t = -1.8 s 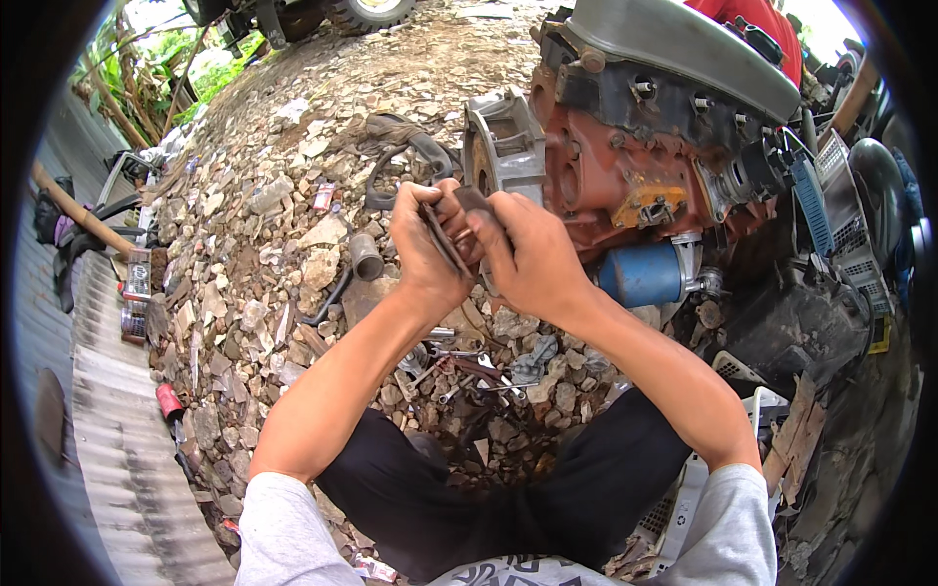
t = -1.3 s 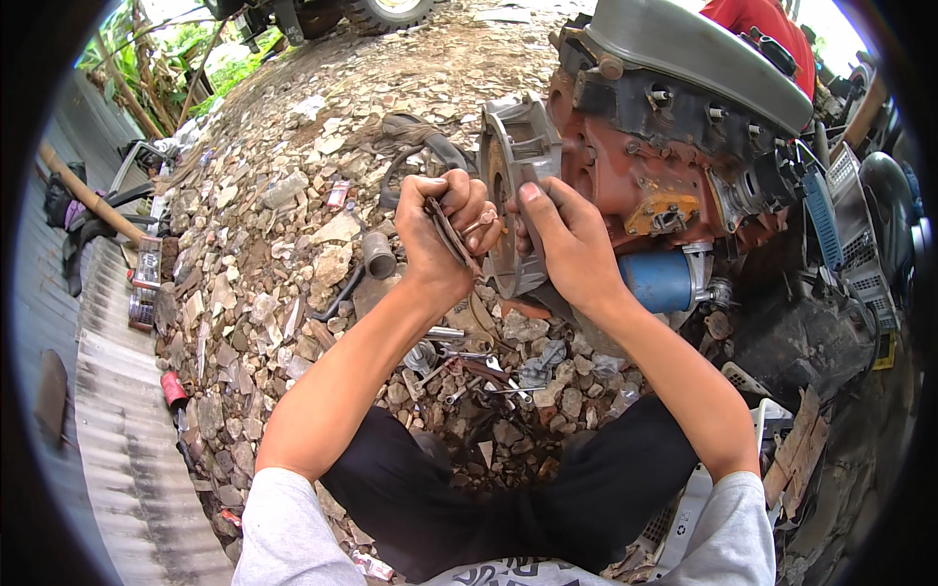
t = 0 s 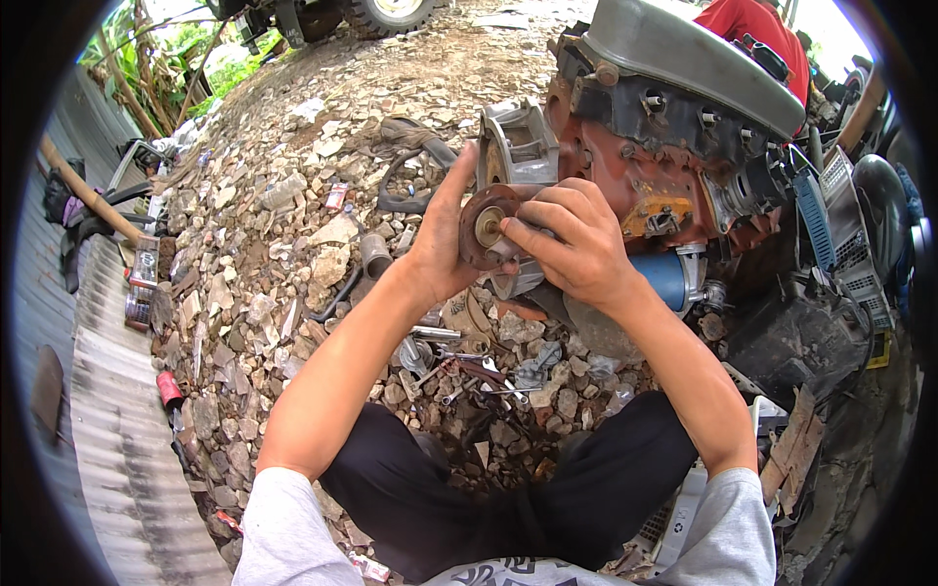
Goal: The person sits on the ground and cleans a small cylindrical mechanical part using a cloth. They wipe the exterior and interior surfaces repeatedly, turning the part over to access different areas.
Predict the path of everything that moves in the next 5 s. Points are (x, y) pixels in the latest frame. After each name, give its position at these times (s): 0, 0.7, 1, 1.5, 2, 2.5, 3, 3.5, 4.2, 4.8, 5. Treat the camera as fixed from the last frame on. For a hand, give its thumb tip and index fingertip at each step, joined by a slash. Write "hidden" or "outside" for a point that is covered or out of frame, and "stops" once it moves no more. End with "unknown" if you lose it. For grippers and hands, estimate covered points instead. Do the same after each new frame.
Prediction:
round rusty metal part with central pin: (488, 229) (475, 214) (464, 218) (475, 226) (466, 222) (481, 230) (486, 235) (477, 235) (477, 233) (459, 226) (457, 226)
brown piece of abrasive cloth: (525, 208) (538, 226) (523, 234) (511, 214) (522, 216) (507, 213) (509, 217) (507, 213) stops
left hand: (469, 153)/(533, 191) (466, 177)/(470, 184) (437, 163)/(457, 197) (444, 166)/(466, 210) (429, 160)/(453, 202) (448, 169)/(465, 213) (452, 175)/(468, 218) (435, 170)/(459, 214) (435, 170)/(457, 215) (407, 159)/(439, 207) (408, 158)/(439, 206)
right hand: (530, 243)/(516, 223) (531, 204)/(523, 205) (516, 208)/(513, 209) (506, 216)/(509, 223) (516, 204)/(509, 194) (506, 208)/(503, 216) (508, 204)/(506, 218) (504, 206)/(501, 220) (501, 208)/(503, 220) (511, 204)/(510, 200) (505, 210)/(503, 194)

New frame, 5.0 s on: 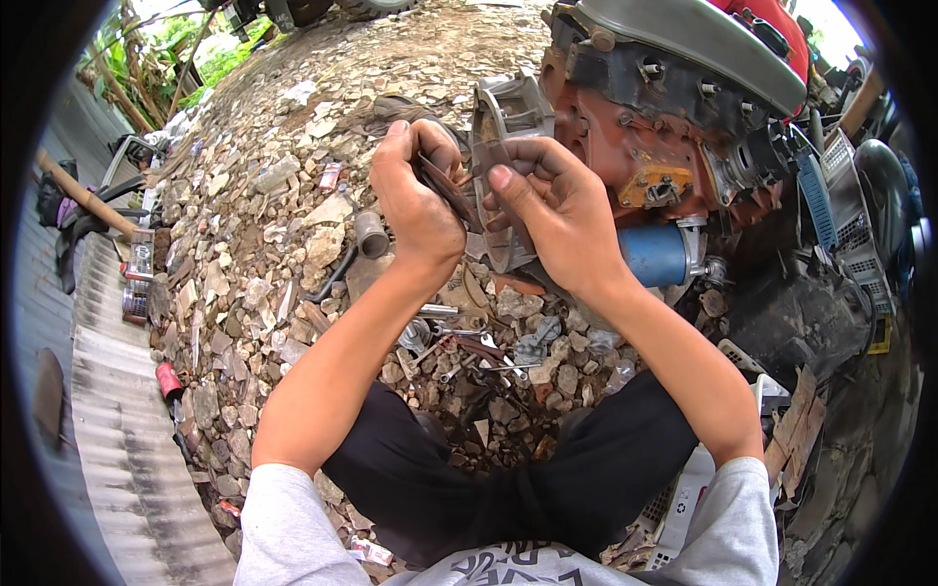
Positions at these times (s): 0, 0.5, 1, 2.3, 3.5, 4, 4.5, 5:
round rusty metal part with central pin: (446, 192) (455, 191) (451, 189) (454, 184) (468, 193) (473, 196) stops
brown piece of abrasive cloth: (500, 173) (493, 183) (531, 185) (532, 180) (510, 185) (502, 175) (502, 173) (509, 184)
left hand: (393, 123)/(427, 172) (401, 125)/(438, 170) (395, 118)/(430, 168) (396, 117)/(441, 166) (420, 117)/(448, 175) (426, 127)/(461, 177) (415, 116)/(443, 177) (420, 124)/(452, 183)
right hand: (495, 174)/(493, 159) (491, 172)/(492, 155) (536, 145)/(510, 137) (539, 139)/(521, 133) (509, 163)/(523, 138) (500, 186)/(496, 141) (497, 174)/(501, 181) (502, 163)/(504, 194)

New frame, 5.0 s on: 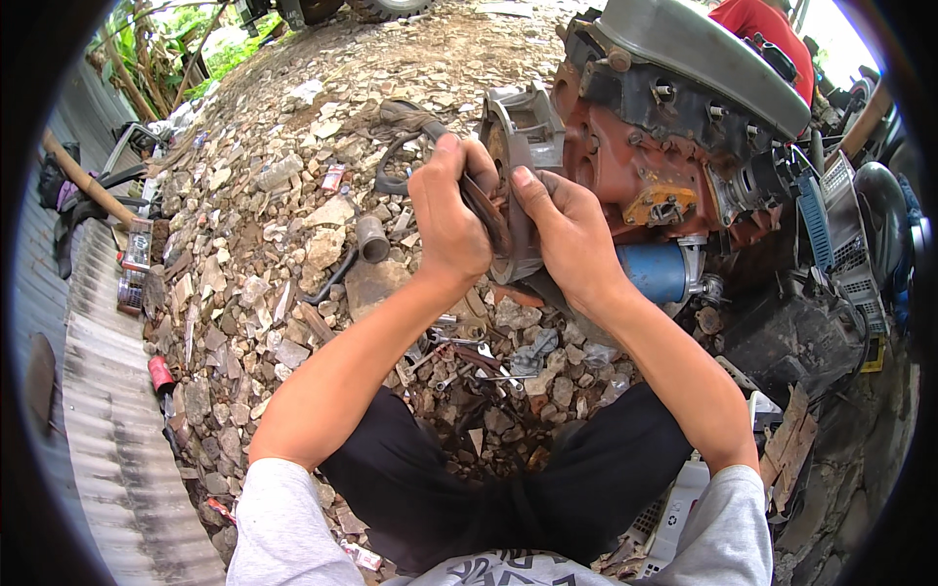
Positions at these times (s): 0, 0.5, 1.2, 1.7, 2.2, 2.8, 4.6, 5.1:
round rusty metal part with central pin: (485, 214) (485, 218) (537, 152) (546, 344) (526, 343) (510, 347) (529, 341) (531, 345)
brown piece of abrasive cloth: (520, 198) (523, 182) (592, 146) (592, 332) (564, 326) (542, 324) (567, 340) (558, 325)
left hand: (439, 133)/(465, 195) (432, 135)/(469, 193) (469, 73)/(514, 125) (503, 295)/(540, 329) (484, 294)/(520, 331) (472, 302)/(503, 337) (494, 284)/(522, 330) (505, 286)/(523, 331)
right hand: (515, 177)/(515, 207) (523, 170)/(524, 196) (594, 140)/(587, 135) (595, 333)/(589, 321) (564, 326)/(558, 327) (544, 327)/(536, 333) (566, 338)/(567, 327) (557, 335)/(562, 326)

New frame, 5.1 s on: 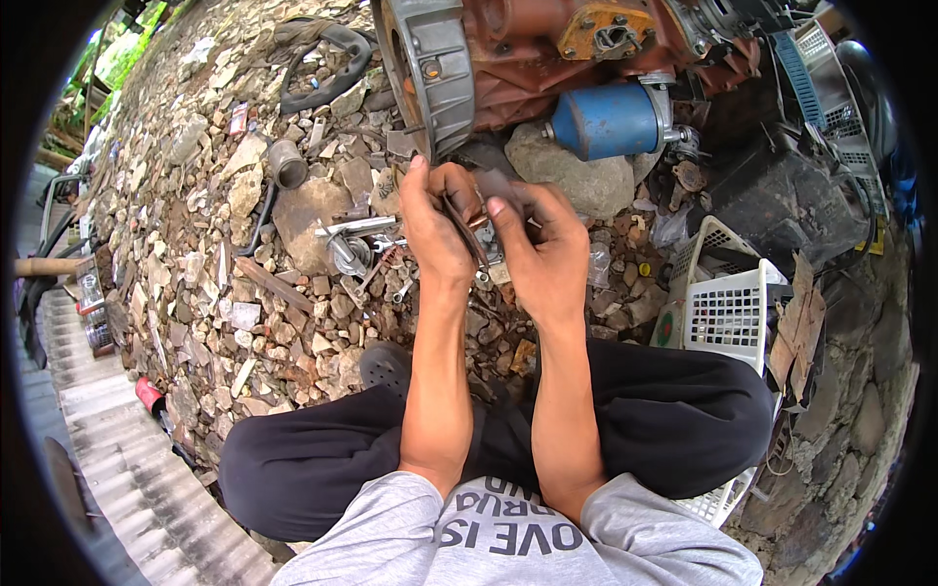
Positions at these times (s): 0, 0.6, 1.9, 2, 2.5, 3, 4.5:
brown piece of abrasive cloth: (497, 196) (495, 196) (491, 205) (491, 186) (536, 168) (485, 182) (553, 164)
left hand: (410, 162)/(450, 214) (407, 165)/(447, 210) (403, 166)/(445, 207) (401, 166)/(442, 208) (390, 168)/(435, 211) stops
right hand: (498, 210)/(503, 198) (496, 204)/(499, 186) (496, 204)/(500, 187) (494, 205)/(497, 190) (524, 168)/(530, 153) (483, 192)/(490, 174) (549, 159)/(552, 152)

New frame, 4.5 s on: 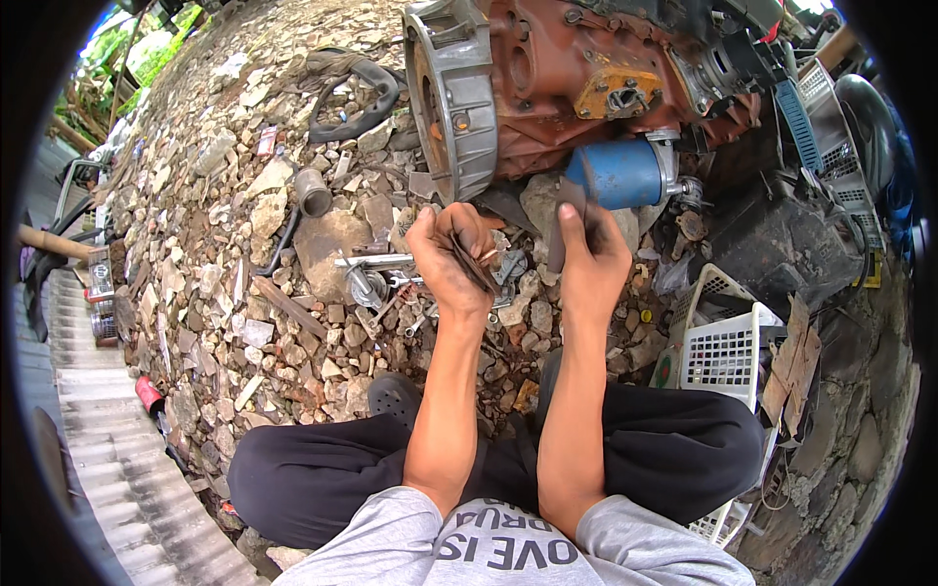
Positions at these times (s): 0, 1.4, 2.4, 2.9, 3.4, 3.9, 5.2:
round rusty metal part with central pin: (473, 265) (492, 267) (496, 266) (503, 296) (503, 296) (490, 271) (492, 280)
brown piece of abrasive cloth: (566, 217) (575, 267) (552, 262) (566, 257) (553, 263) (557, 272) (530, 256)
left hand: (421, 211)/(462, 252) (433, 193)/(483, 244) (466, 190)/(495, 243) (549, 257)/(543, 258) (545, 267)/(542, 267) (492, 200)/(507, 243) (477, 202)/(487, 254)
right hand: (563, 212)/(565, 205) (593, 254)/(578, 259) (565, 251)/(567, 245) (576, 248)/(580, 233) (564, 254)/(554, 244) (560, 256)/(556, 251) (521, 261)/(523, 252)

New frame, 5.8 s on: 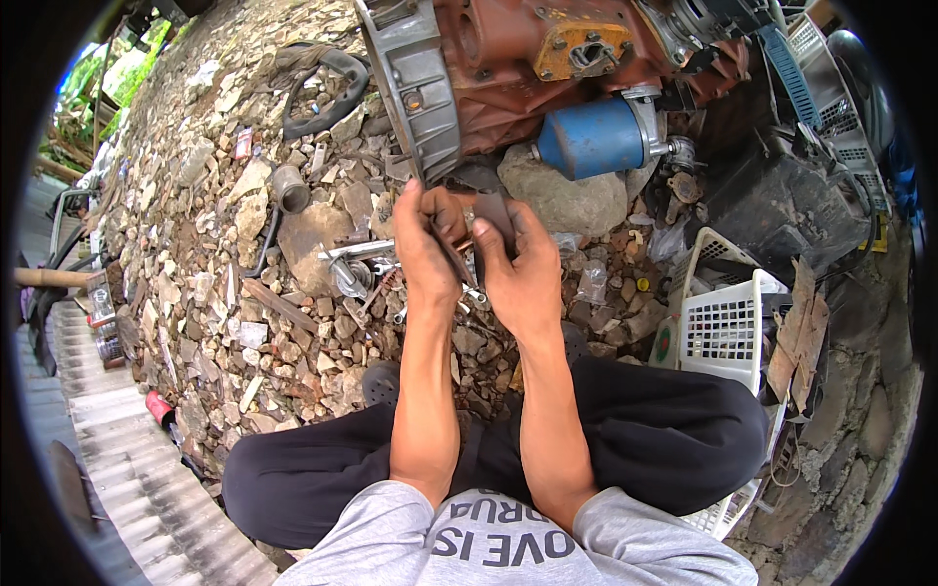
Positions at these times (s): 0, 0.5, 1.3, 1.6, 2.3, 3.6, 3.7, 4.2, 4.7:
round rusty metal part with central pin: (451, 252) (440, 252) (445, 246) (466, 238) (484, 234) (477, 261) (476, 259) (465, 264) (467, 265)
brown piece of abrasive cloth: (492, 220) (469, 218) (479, 214) (497, 206) (512, 182) (518, 238) stops
left hand: (406, 182)/(433, 232) (392, 193)/(419, 236) (405, 191)/(432, 231) (417, 191)/(447, 226) (422, 182)/(460, 216) (419, 183)/(458, 235) (421, 184)/(459, 236) (415, 187)/(454, 238) (414, 189)/(453, 240)
right hand: (481, 226)/(487, 207) (457, 222)/(464, 206) (472, 218)/(480, 191) (486, 213)/(496, 187) (501, 189)/(506, 182) (510, 246)/(508, 211) stops

